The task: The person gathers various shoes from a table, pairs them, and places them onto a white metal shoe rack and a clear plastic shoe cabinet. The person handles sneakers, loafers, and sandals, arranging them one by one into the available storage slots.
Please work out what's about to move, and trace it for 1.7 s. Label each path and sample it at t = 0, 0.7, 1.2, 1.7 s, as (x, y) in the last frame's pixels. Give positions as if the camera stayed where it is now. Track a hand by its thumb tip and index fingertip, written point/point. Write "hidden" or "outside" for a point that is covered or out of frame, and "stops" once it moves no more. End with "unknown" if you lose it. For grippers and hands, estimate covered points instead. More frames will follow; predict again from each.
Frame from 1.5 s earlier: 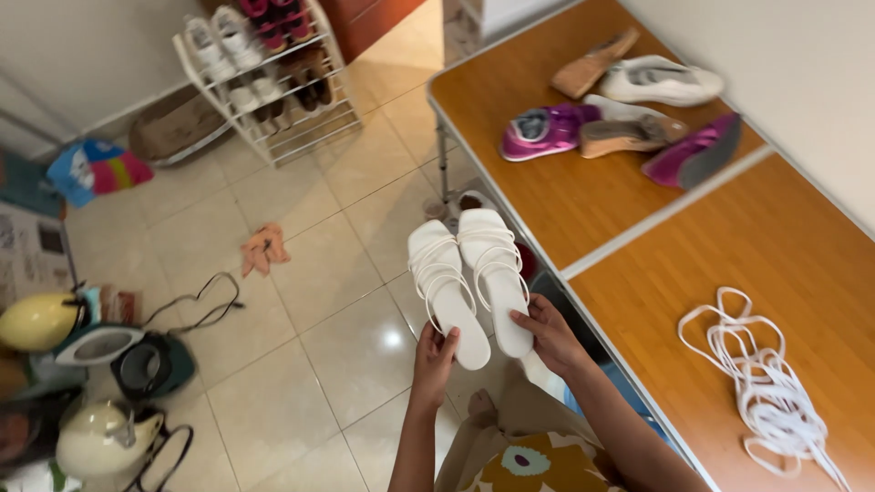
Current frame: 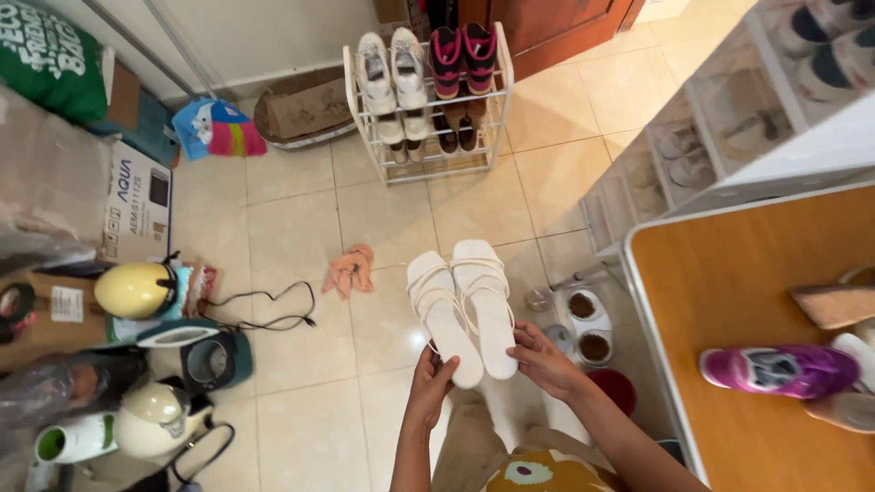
white strappy sandal: (443, 317) (411, 223) (416, 180) (425, 187)
white strappy sandal: (484, 307) (448, 214) (447, 163) (450, 181)
left hand: (455, 358)/(446, 334) (417, 258)/(413, 241) (425, 206)/(418, 197) (426, 207)/(422, 202)
right hand: (509, 350)/(505, 327) (461, 253)/(463, 230) (461, 192)/(460, 177) (453, 203)/(455, 194)

